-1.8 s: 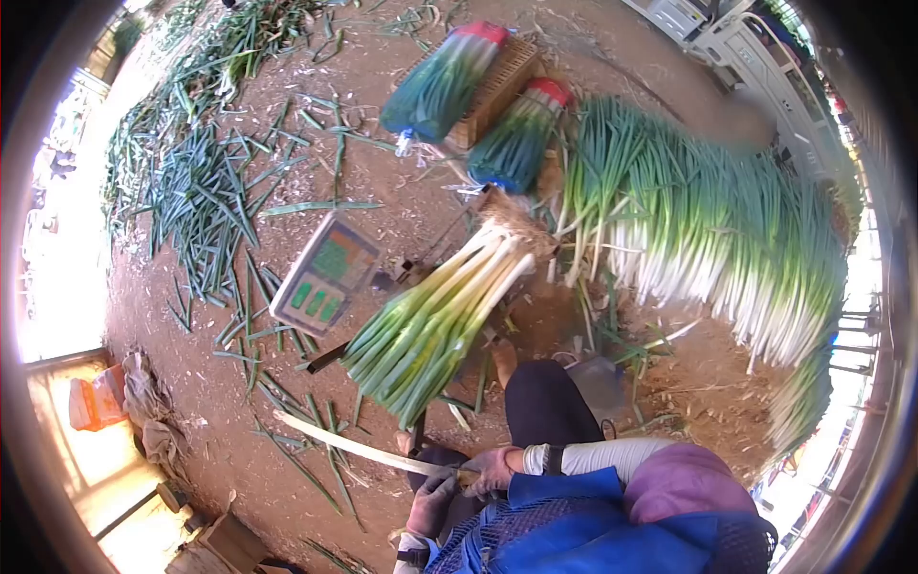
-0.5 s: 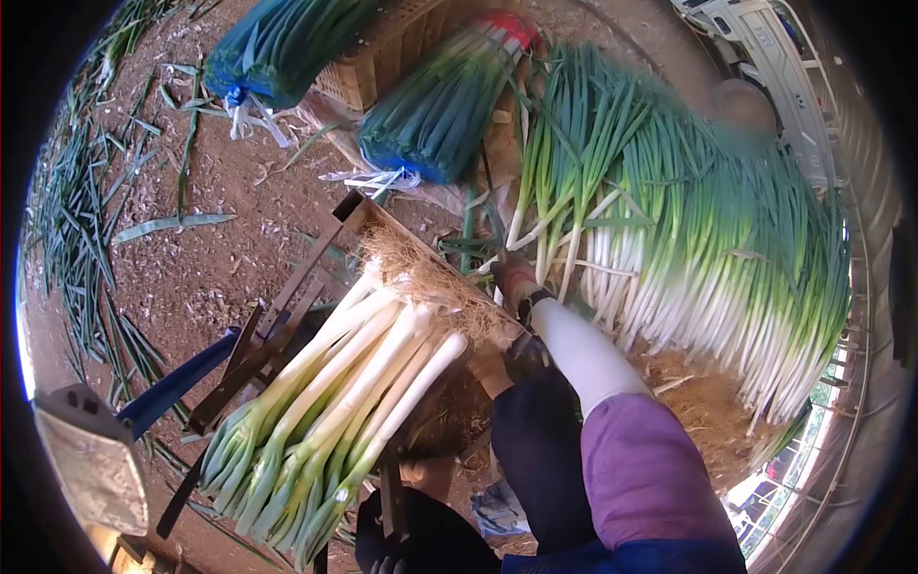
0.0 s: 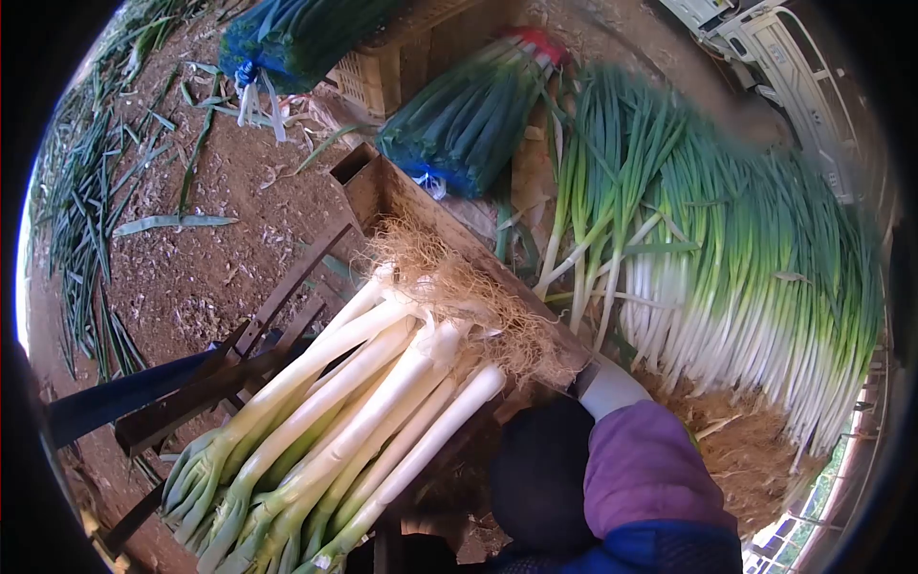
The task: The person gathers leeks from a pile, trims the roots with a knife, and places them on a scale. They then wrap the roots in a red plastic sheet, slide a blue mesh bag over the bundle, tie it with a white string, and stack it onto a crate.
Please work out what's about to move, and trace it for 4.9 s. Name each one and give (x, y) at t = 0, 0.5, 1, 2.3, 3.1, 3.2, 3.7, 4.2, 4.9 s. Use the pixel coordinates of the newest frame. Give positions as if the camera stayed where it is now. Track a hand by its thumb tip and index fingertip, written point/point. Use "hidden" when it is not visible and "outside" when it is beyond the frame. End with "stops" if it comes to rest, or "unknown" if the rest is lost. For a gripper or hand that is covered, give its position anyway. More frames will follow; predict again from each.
long knife: hidden hidden (561, 270) (609, 445) stops

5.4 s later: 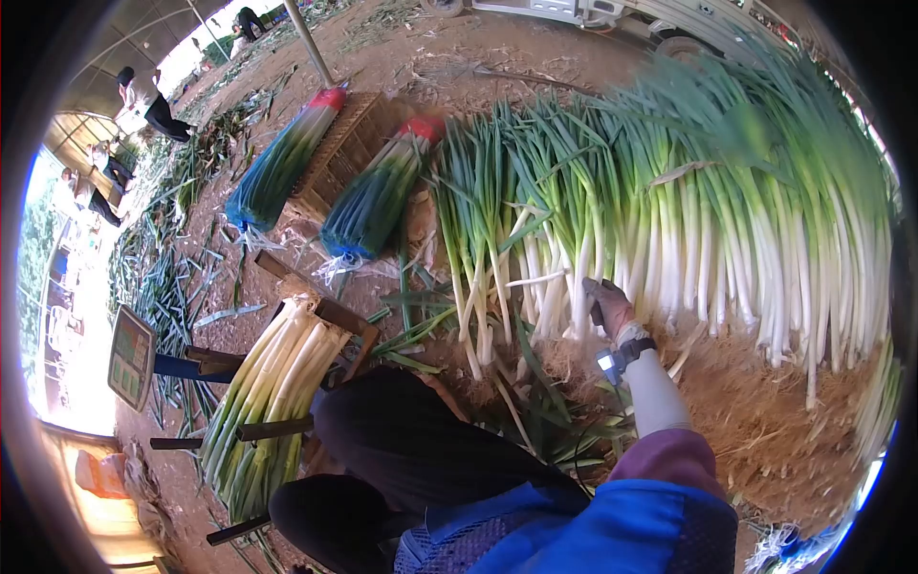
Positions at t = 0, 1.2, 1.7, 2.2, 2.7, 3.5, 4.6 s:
single leek with green leaves: (598, 265) (318, 416) (138, 436) (118, 464) (122, 488) (225, 415) (191, 431)
left hand: (286, 547)/(292, 544) (381, 377)/(379, 359) (100, 397)/(105, 367) (66, 436)/(61, 409) (91, 464)/(94, 455) (239, 426)/(231, 418) (176, 393)/(180, 388)
right hand: (587, 281)/(587, 289) (238, 564)/(242, 571) (311, 511)/(273, 475) (326, 478)/(316, 454) (279, 437)/(267, 446) (506, 324)/(519, 332) (320, 170)/(324, 162)

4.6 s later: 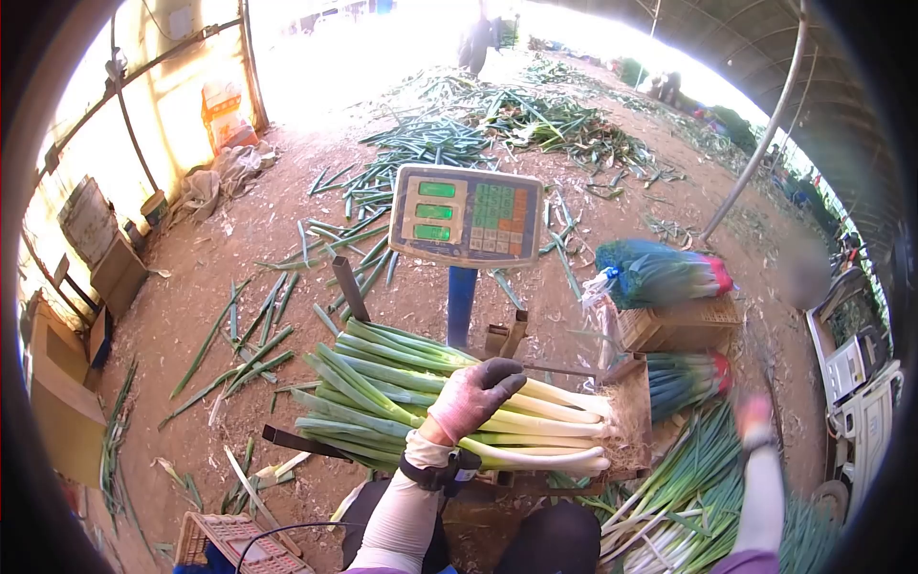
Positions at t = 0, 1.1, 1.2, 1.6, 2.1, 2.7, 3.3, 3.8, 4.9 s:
bunch of trimmed leeks: (452, 409) (473, 415) (472, 413) (475, 417) (489, 421) (473, 409) (495, 420) (480, 420) (492, 424)
left hand: (522, 382)/(516, 369) (429, 456)/(431, 437) (429, 455)/(435, 435) (435, 455)/(445, 436) (440, 439)/(444, 421) (423, 441)/(436, 422) (430, 439)/(434, 430) (404, 378)/(386, 369) (433, 423)/(442, 409)
right hand: (737, 401)/(740, 396) (549, 454)/(553, 444) (534, 449)/(538, 437) (505, 429)/(506, 411) (511, 415)/(512, 391) (531, 396)/(539, 363) (503, 427)/(506, 414) (512, 426)/(518, 418) (581, 466)/(579, 459)

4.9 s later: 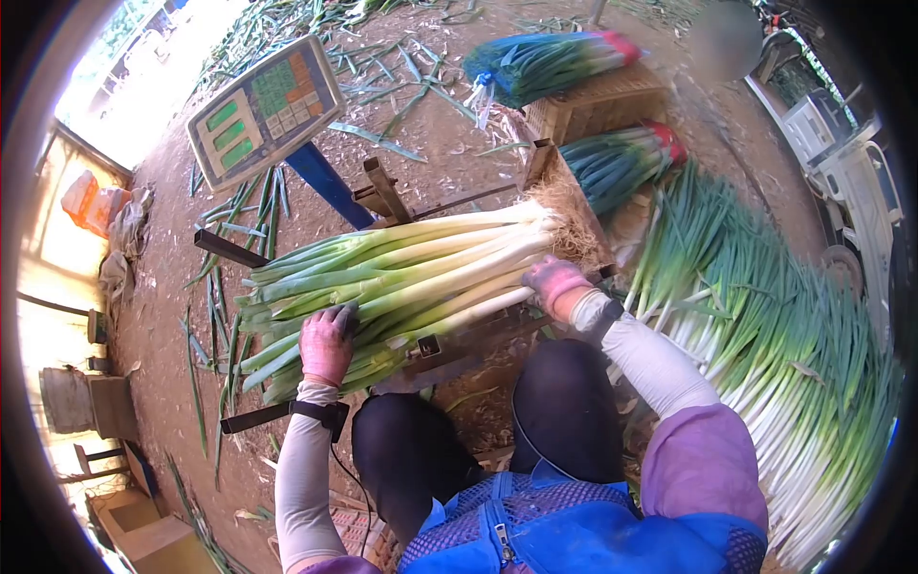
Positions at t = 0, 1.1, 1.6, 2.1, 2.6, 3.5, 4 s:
bunch of trimmed leeks: (406, 291) (405, 293) (391, 294) (379, 293) (382, 296) (400, 292) (402, 298)
left hand: (352, 324)/(352, 305) (376, 360)/(361, 316) (369, 345)/(362, 309) (339, 283)/(329, 261) (360, 271)/(342, 266) (428, 298)/(390, 240) (425, 297)/(393, 241)
right hand: (537, 290)/(531, 282) (530, 269)/(528, 259) (497, 252)/(511, 238) (425, 227)/(439, 209) (433, 253)/(432, 236) (530, 222)/(533, 208) (686, 154)/(676, 158)

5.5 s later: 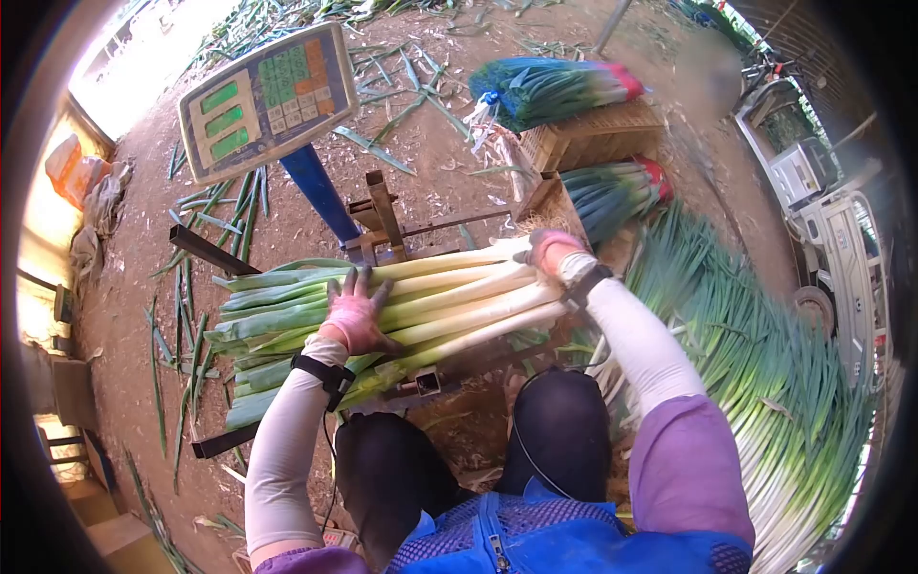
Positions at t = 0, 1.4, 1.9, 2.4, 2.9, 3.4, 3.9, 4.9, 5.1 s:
bunch of trimmed leeks: (387, 319) (399, 311) (399, 311) (398, 315) (397, 320) (411, 317) (408, 312) (408, 303) (406, 304)
rusty metal end plate with two rods: (556, 218) (556, 218) (556, 218) (567, 239) (642, 228) (753, 344) (716, 391) stops
strips of leek skin: hidden (601, 298) (467, 91) hidden hidden hidden hidden hidden hidden
left hand: (398, 352)/(386, 279) (433, 329)/(413, 267) (433, 351)/(418, 270) unknown
right hand: (523, 253)/(535, 241) (636, 293)/(634, 301) (495, 121)/(487, 111) (589, 291)/(590, 280) (667, 243)/(677, 245) (766, 363)/(769, 364) (698, 349)/(712, 336) (498, 252)/(509, 245) (566, 267)/(564, 264)

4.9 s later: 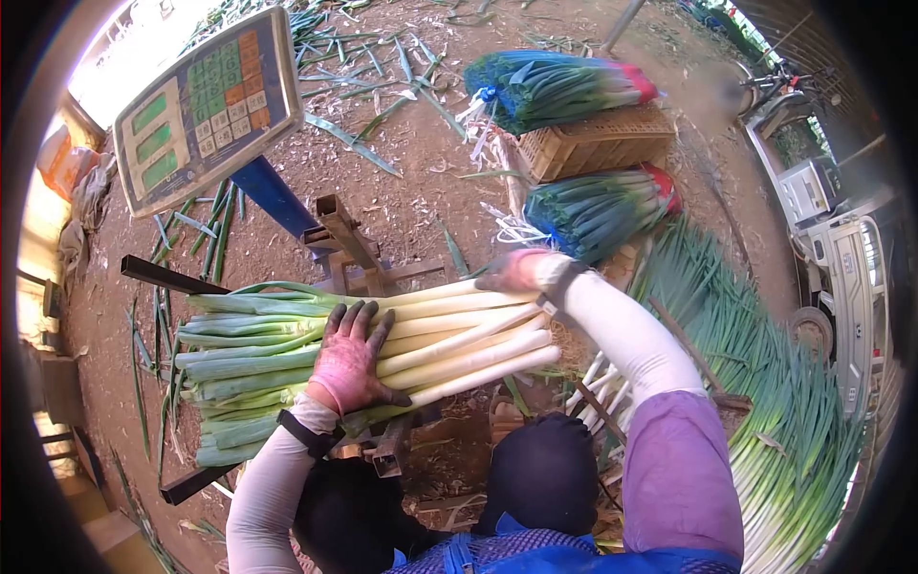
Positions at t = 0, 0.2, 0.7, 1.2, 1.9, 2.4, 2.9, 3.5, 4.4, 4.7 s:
bunch of trimmed leeks: (373, 356) (373, 355) (373, 353) (370, 350) (372, 356) (363, 351) (351, 352) (337, 352) stops
left hand: (405, 399)/(388, 310) (404, 399)/(388, 310) (404, 397)/(386, 308) (400, 399)/(384, 310) (397, 395)/(385, 309) (376, 413)/(357, 334) unknown
right hand: (485, 284)/(499, 272) (564, 300)/(561, 293) (584, 279)/(560, 263) (570, 283)/(563, 266) (533, 338)/(525, 326) (523, 402)/(514, 385) (549, 381)/(560, 356) (595, 466)/(594, 464) (586, 464)/(583, 452) (590, 475)/(586, 460)

